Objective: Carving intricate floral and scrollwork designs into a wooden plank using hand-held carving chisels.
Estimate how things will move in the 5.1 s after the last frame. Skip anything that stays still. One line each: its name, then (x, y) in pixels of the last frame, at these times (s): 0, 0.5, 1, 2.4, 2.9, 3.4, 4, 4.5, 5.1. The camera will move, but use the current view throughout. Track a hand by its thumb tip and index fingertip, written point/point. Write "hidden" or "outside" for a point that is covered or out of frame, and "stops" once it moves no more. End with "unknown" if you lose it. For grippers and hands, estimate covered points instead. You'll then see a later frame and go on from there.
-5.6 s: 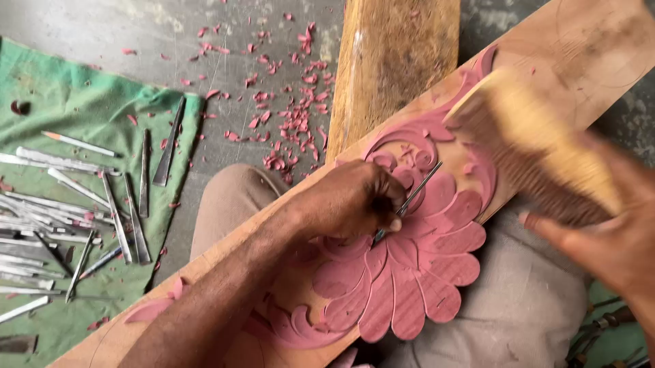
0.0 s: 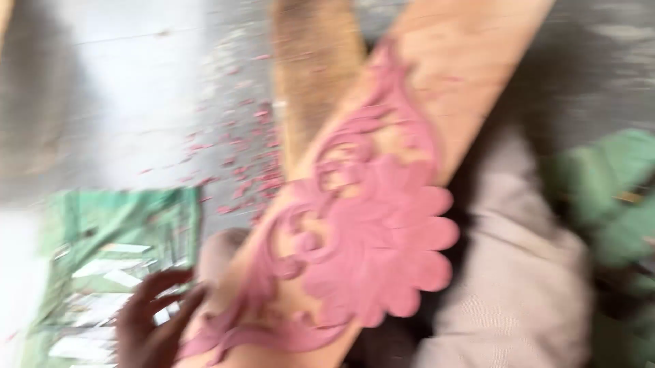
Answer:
wooden plank with pink floral carving: (343, 220) (313, 264) (292, 257) stops
flat chisel with dark handle and brass ferrule: hidden (400, 359) outside (311, 360) (313, 349) (313, 351) (317, 347) (323, 347) (327, 344)
left hand: (217, 357)/(204, 338) (287, 317)/(243, 217) (298, 329)/(231, 215) (296, 319)/(241, 212) (298, 308)/(236, 214) (297, 309)/(236, 214) (298, 305)/(234, 212) (299, 305)/(232, 215) (301, 300)/(231, 213)
right hand: (455, 174)/(465, 165) outside/(389, 329) outside/(322, 320) outside/(317, 328) (311, 356)/(317, 310) (312, 363)/(314, 313) (317, 356)/(318, 312) (326, 362)/(321, 323) (331, 355)/(319, 321)

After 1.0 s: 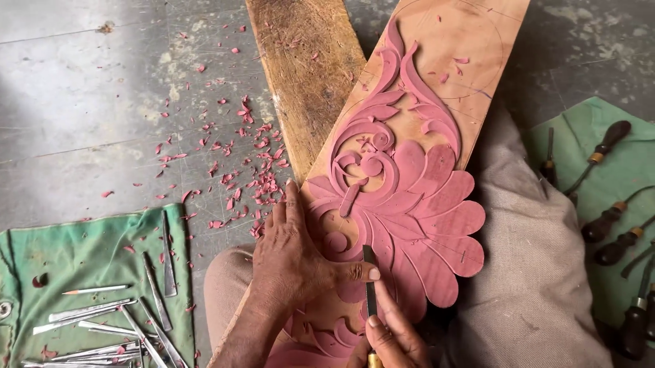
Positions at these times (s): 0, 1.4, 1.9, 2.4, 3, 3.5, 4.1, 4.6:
flat chisel with dark handle and brass ferrule: (372, 322) (367, 317) (370, 305) (371, 306) (373, 303) (376, 304) (380, 300) (382, 290)
left hand: (373, 278)/(281, 185) (369, 270)/(289, 181) (368, 260)/(285, 183) (367, 262)/(285, 183) (369, 257)/(283, 181) (369, 257)/(280, 185) (369, 254)/(279, 184) (367, 249)/(279, 185)
right hand: (373, 324)/(372, 279) (368, 327)/(365, 288) (372, 310)/(365, 271) (375, 315)/(363, 274) (377, 310)/(365, 273) (383, 316)/(368, 284) (387, 309)/(367, 281) (390, 299)/(371, 273)

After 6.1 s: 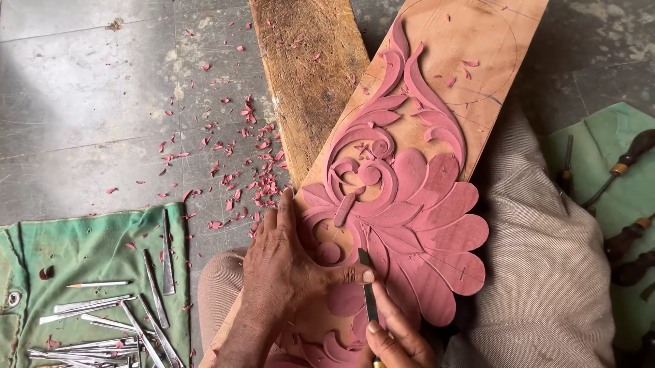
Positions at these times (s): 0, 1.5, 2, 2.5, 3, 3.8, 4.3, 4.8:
wooden plank with pink floral carving: (365, 225) (365, 225) (365, 225) (365, 225) (360, 229) (345, 235) (345, 235) (327, 242)
flat chisel with dark handle and brass ferrule: (372, 320) (380, 313) (383, 309) (385, 307) (455, 290) (515, 316) hidden hidden
left hand: (370, 284)/(283, 185) (367, 275)/(282, 192) (368, 271)/(288, 194) (368, 271)/(287, 197) (381, 262)/(287, 165) (170, 297)/(157, 295) (357, 362)/(361, 359) (355, 342)/(266, 277)
right hand: (373, 333)/(369, 287) (382, 324)/(371, 278) (383, 319)/(366, 277) (387, 321)/(370, 277) (457, 310)/(449, 257) (516, 336)/(506, 283) (508, 329)/(497, 291) unknown

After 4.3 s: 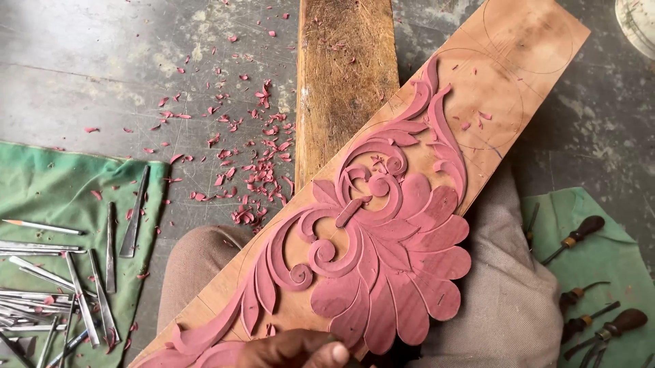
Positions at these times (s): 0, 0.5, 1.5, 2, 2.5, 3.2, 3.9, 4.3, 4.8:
wooden plank with pink floral carving: (363, 228) (349, 227) (334, 229) stops
flat chisel with dark handle and brass ferrule: hidden hidden (433, 307) (435, 301) (430, 296) (436, 298) (426, 297) (419, 291) (417, 293)
left hand: (333, 342)/(333, 341) (367, 312)/(291, 243) (381, 292)/(280, 224) (376, 286)/(283, 223) (372, 280)/(281, 222) (373, 283)/(282, 221) (373, 282)/(284, 220) stops

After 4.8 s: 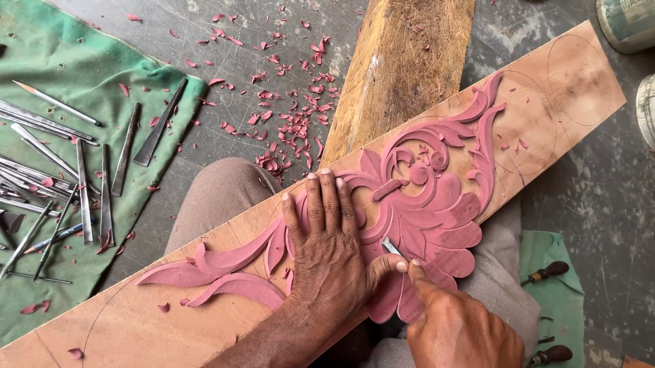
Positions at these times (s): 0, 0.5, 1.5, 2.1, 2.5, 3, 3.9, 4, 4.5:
wooden plank with pink floral carving: (393, 209) (400, 221) (412, 229) (397, 229) (398, 221) (408, 215) (398, 216) stops
flat chisel with dark handle and brass ferrule: (433, 290) (472, 277) outside outside (417, 347) (359, 329) (315, 314) stops
left hand: (411, 264)/(339, 182) (366, 246)/(344, 187) (282, 275)/(292, 235) (277, 310)/(272, 253) (268, 277)/(240, 196) (362, 305)/(387, 176) (366, 292)/(386, 179) (366, 291)/(387, 180) (367, 290)/(382, 181)
right hand: (416, 308)/(410, 259) (455, 279)/(446, 237) (512, 359)/(505, 361) (499, 367)/(498, 365) (421, 357)/(404, 331) (365, 330)/(361, 293) (316, 323)/(324, 287) (316, 320)/(322, 285) (323, 310)/(326, 279)

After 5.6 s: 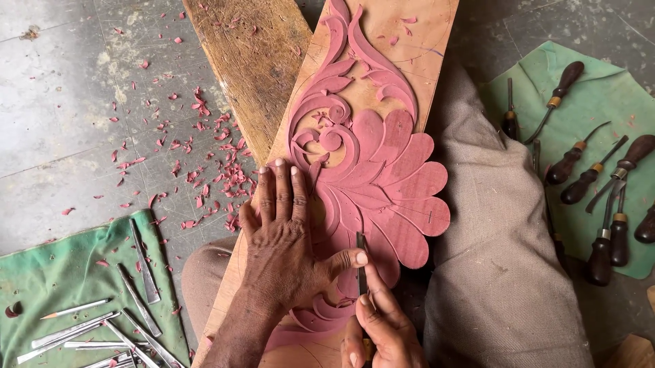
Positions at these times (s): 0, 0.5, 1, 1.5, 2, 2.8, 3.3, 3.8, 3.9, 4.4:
flat chisel with dark handle and brass ferrule: (364, 302) (367, 306) (365, 299) (369, 293) (369, 289) (369, 281) (373, 288) (373, 289) (373, 291) (372, 272)
left hand: (371, 260)/(291, 167) (370, 267)/(292, 168) (368, 258)/(287, 168) (368, 253)/(284, 166) (371, 251)/(284, 164) (371, 241)/(283, 163) (375, 250)/(286, 168) (375, 249)/(285, 169) (375, 249)/(286, 169) (369, 239)/(284, 169)
right hand: (367, 298)/(357, 258) (371, 318)/(358, 283) (367, 303)/(354, 264) (372, 292)/(358, 258) (372, 291)/(355, 260) (371, 281)/(353, 249) (375, 297)/(359, 258) (376, 297)/(360, 256) (376, 297)/(362, 260) (373, 278)/(355, 240)

